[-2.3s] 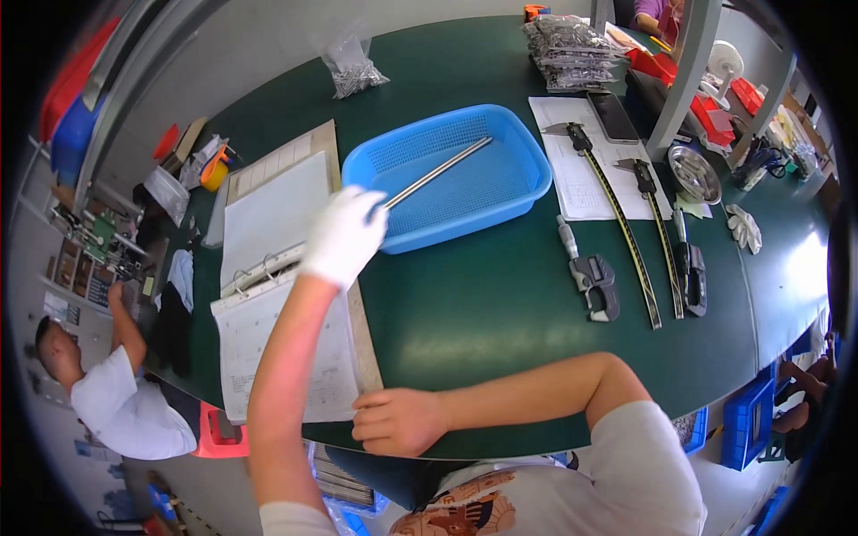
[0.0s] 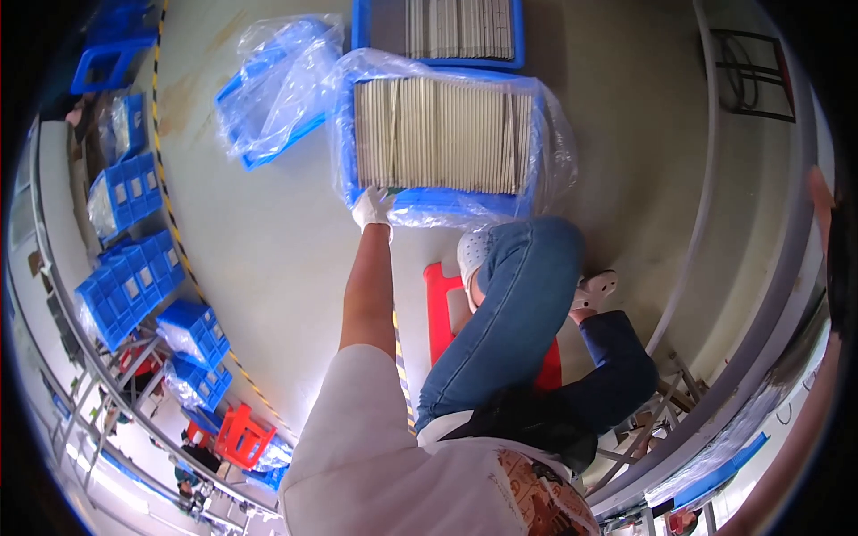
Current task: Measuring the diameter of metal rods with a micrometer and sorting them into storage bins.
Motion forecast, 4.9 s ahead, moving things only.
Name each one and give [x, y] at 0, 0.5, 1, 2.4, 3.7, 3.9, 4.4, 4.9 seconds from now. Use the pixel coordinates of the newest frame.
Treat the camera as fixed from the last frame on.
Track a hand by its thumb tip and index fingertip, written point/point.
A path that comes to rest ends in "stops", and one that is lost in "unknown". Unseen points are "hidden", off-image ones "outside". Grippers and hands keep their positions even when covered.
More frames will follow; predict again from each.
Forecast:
left hand: [368, 185]/[376, 185] [386, 201]/[386, 205] [335, 141]/[344, 142] [381, 192]/[395, 189] [374, 154]/[376, 151] [374, 141]/[373, 141] [372, 162]/[373, 156] [368, 160]/[370, 156]

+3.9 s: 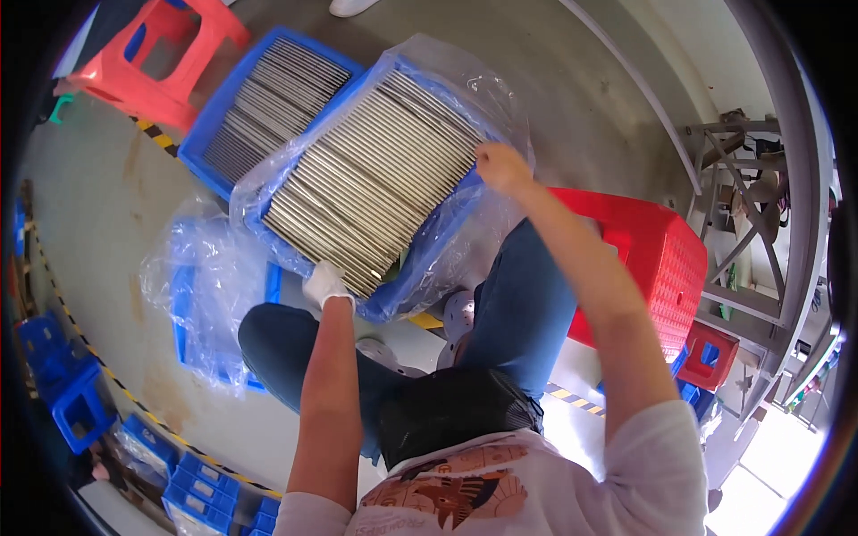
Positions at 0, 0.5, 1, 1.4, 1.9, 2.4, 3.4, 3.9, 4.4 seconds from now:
clear plastic liner bag: [382, 181] [382, 181] [379, 184] [386, 175] [358, 179] [353, 180] [354, 164] [353, 174] [377, 179]
left hand: [327, 269]/[327, 270] [344, 283]/[341, 280] [339, 287]/[339, 284] [330, 307]/[332, 317] [241, 314]/[252, 298] [275, 308]/[283, 309] [402, 247]/[357, 210] [383, 244]/[374, 224] [313, 210]/[307, 185]
right hand: [473, 153]/[473, 151] [461, 154]/[465, 152] [492, 150]/[507, 148] [489, 124]/[484, 117] [411, 117]/[446, 91] [381, 172]/[377, 164] [431, 105]/[461, 70] [355, 249]/[353, 212] [368, 258]/[362, 207]

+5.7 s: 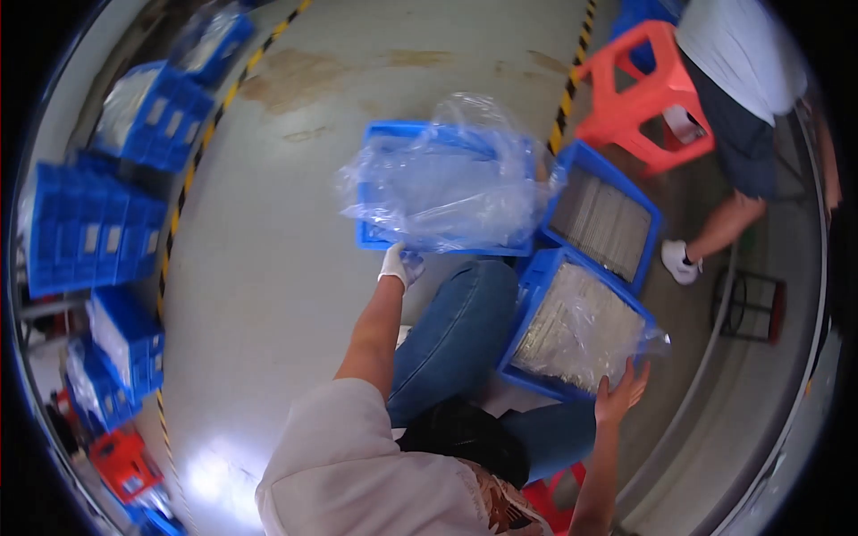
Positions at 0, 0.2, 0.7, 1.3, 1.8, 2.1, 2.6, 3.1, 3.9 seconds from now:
empty blue bin with plastic liner: [446, 188] [471, 191] [467, 173] [665, 353] [632, 381] [631, 370] [646, 425] stops
left hand: [405, 235]/[412, 247] [421, 239]/[425, 240] [383, 183]/[389, 184] [592, 321]/[595, 317] [566, 399]/[556, 409] [562, 309]/[583, 273] [489, 337]/[502, 311] outside outside
right hand: [610, 379]/[636, 359] [594, 431]/[616, 417] [574, 433]/[591, 424] [621, 352]/[625, 369] [581, 387]/[578, 397] [576, 384]/[577, 399] [502, 485]/[501, 478] outside outside

